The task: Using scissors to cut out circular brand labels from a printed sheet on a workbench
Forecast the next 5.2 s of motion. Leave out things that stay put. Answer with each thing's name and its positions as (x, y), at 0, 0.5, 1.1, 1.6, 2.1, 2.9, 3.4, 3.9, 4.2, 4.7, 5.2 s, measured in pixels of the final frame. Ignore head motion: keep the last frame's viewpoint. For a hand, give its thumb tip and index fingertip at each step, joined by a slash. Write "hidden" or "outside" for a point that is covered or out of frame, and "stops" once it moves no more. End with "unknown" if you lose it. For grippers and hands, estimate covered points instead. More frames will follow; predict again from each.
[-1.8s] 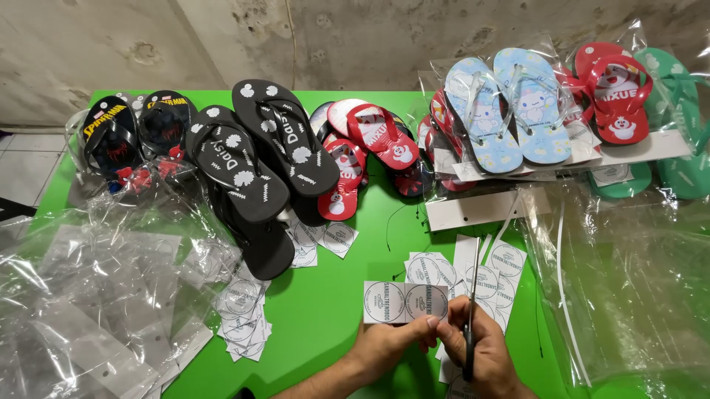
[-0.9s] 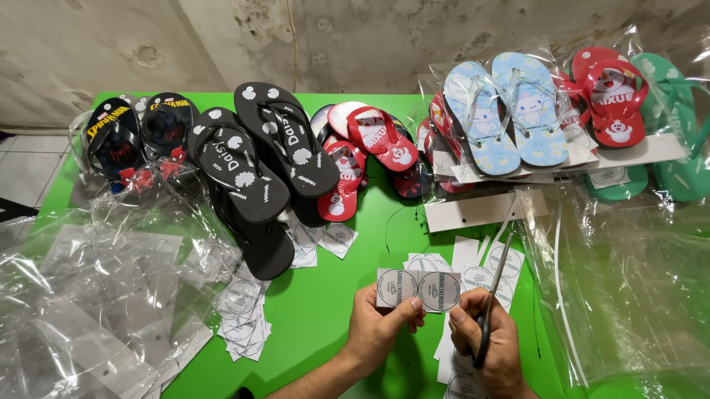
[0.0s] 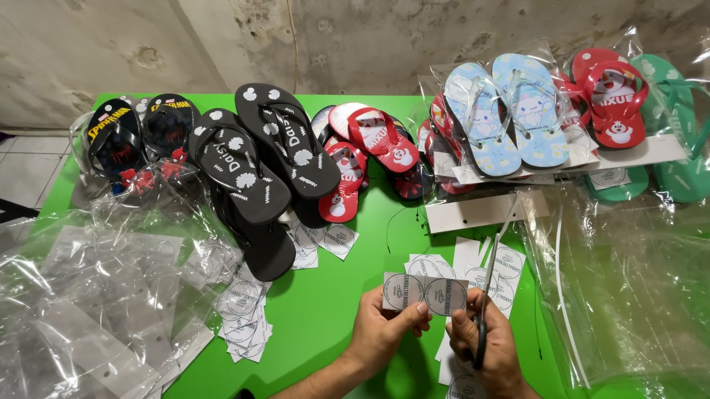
black-handled scissors: (484, 307) (493, 304) (463, 315) (445, 334) (433, 339) stops
short printed label piece: (425, 294) (430, 295) (394, 263) (382, 250) (393, 260) (399, 267) (399, 268) (400, 268) (402, 269) stops
left hand: (426, 306)/(424, 305) (424, 307)/(423, 305) (391, 275)/(394, 278) (378, 263)/(380, 266) (393, 275)/(393, 275) (400, 282)/(402, 288) (401, 285)/(404, 290) (400, 286)/(404, 293) (403, 286)/(404, 295) stops
right hand: (457, 316)/(456, 310) (460, 306)/(468, 317) (437, 333)/(441, 333) (429, 363)/(430, 355) (417, 373)/(429, 366) (416, 373)/(433, 369) (417, 376)/(430, 371) (418, 376)/(429, 371) (422, 377)/(433, 371) stops

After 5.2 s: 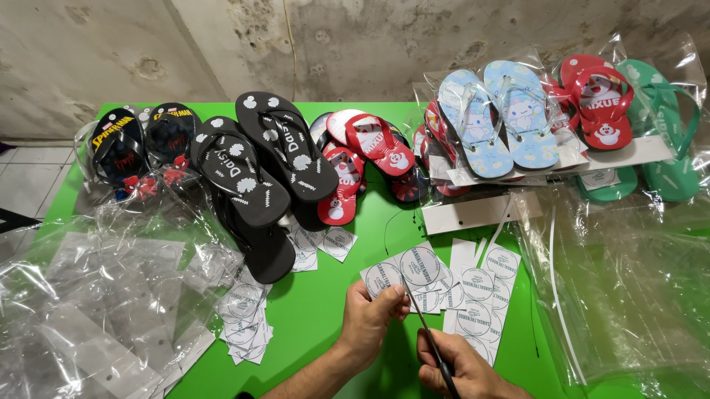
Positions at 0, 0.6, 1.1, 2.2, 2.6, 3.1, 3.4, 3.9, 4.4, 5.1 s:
short printed label piece: (401, 272) (407, 277) (406, 277) (409, 279) stops
left hand: (402, 288)/(403, 296) (408, 292)/(409, 299) (409, 293)/(409, 301) (409, 295)/(411, 302) (410, 296)/(412, 303) (410, 296)/(412, 304) (413, 297)/(413, 305) stops

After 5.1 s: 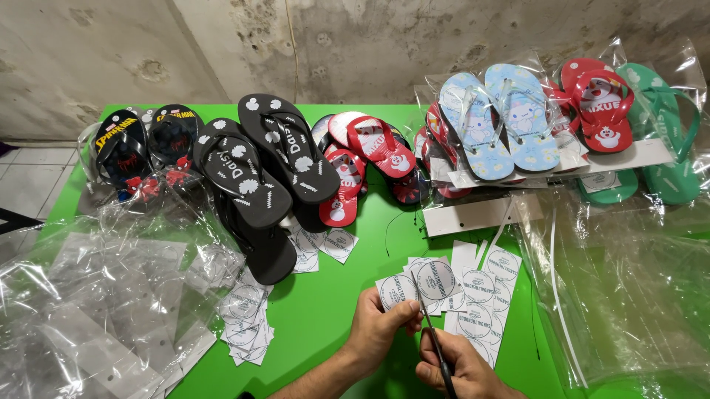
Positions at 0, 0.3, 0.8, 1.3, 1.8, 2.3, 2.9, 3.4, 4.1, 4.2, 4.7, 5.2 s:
black-handled scissors: (433, 334) (434, 333) (435, 333) (440, 330) (465, 311) (485, 285) (469, 275) (474, 275) (531, 290) (545, 296) (631, 331) (543, 302)
short printed label piece: (412, 286) (408, 288) (401, 292) (389, 284) (409, 299) (401, 294) (406, 297) (408, 298) (419, 309) (420, 309) (421, 309) hidden
long printed label strip: (475, 320) (475, 320) (475, 320) (475, 320) (475, 320) (475, 320) (466, 363) (465, 369) (462, 360) (452, 341) (493, 299) (417, 294)
left hand: (419, 302)/(414, 312) (420, 303)/(416, 312) (421, 305)/(417, 313) (410, 294)/(407, 303) (414, 309)/(403, 301) (413, 304)/(399, 271) (418, 311)/(406, 280) (416, 313)/(406, 283) (430, 327)/(425, 310) (430, 328)/(424, 311) (426, 328)/(427, 299) (452, 354)/(444, 312)
right hand: (416, 368)/(439, 365) (419, 369)/(437, 366) (417, 365)/(433, 362) (421, 360)/(433, 356) (435, 331)/(451, 333) (465, 298)/(464, 275) (477, 307)/(473, 274) (472, 299)/(471, 265) (502, 301)/(505, 278) (505, 298)/(518, 279) (593, 304)/(615, 309) (504, 299)/(513, 296)

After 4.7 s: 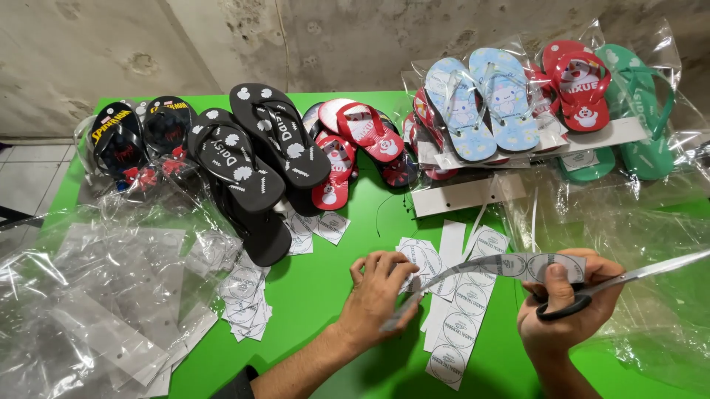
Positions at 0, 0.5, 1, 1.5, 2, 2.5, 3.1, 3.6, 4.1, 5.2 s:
black-handled scissors: (593, 288) (519, 269) (485, 271) (462, 282) (426, 306) (415, 314) stops
long printed label strip: (472, 265) (405, 265) (383, 276) (335, 259) (322, 256) (334, 256) (334, 258) (343, 263) stops
left hand: (415, 298)/(415, 272) (436, 317)/(429, 280) (414, 292)/(418, 302) (374, 256)/(392, 271) (369, 245)/(377, 248) (377, 250)/(386, 258) (376, 252)/(385, 260) (385, 259)/(395, 265) (387, 260)/(396, 268) (389, 262)/(397, 272)
right hand: (562, 266)/(581, 269) (485, 267)/(494, 265) (451, 277)/(461, 269) (436, 295)/(436, 289) (412, 337)/(417, 332) (404, 344)/(413, 345) (408, 347)/(425, 341) (408, 342)/(422, 338) stops

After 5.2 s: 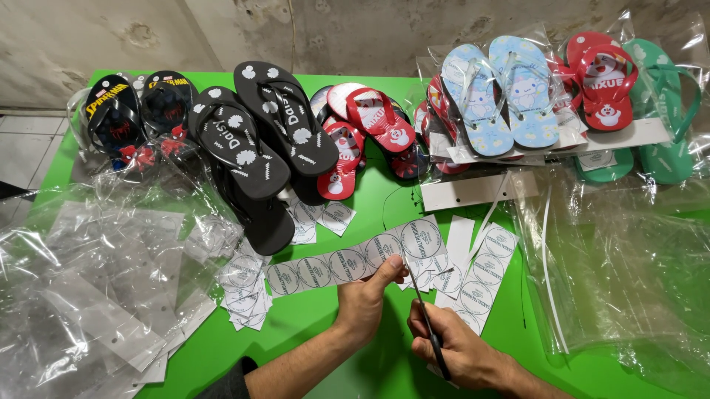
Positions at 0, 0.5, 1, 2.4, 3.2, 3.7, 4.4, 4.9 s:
long printed label strip: (353, 263) (355, 264) (356, 268) (363, 268) (370, 266) stops
left hand: (398, 259)/(405, 269) (399, 261)/(406, 271) (403, 265)/(409, 274) (409, 270)/(409, 288) (412, 272)/(411, 289) (413, 273)/(412, 291) (415, 274)/(411, 285) (417, 276)/(413, 291)

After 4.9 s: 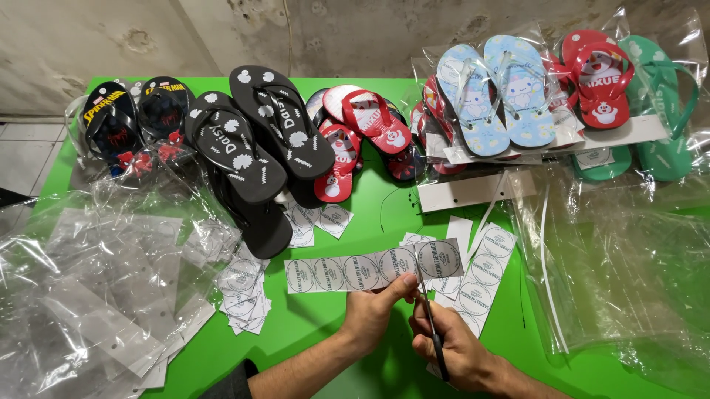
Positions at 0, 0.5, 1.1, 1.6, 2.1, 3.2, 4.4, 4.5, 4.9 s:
black-handled scissors: (428, 311) (428, 312) (429, 311) (433, 307) (460, 291) (441, 307) (421, 316) stops
long printed label strip: (372, 269) (373, 269) (365, 268) (355, 271) (371, 271) (350, 237) (364, 253) stops
left hand: (414, 278)/(410, 292) (414, 278)/(412, 294) (413, 276)/(409, 289) (414, 279)/(412, 291) (427, 293)/(419, 297) (380, 245)/(387, 248) (393, 258)/(399, 266) stops
right hand: (417, 339)/(431, 335) (413, 340)/(431, 336) (417, 337)/(426, 335) (418, 330)/(430, 330) (430, 297)/(435, 297) (422, 333)/(434, 329) (403, 340)/(421, 337) stops

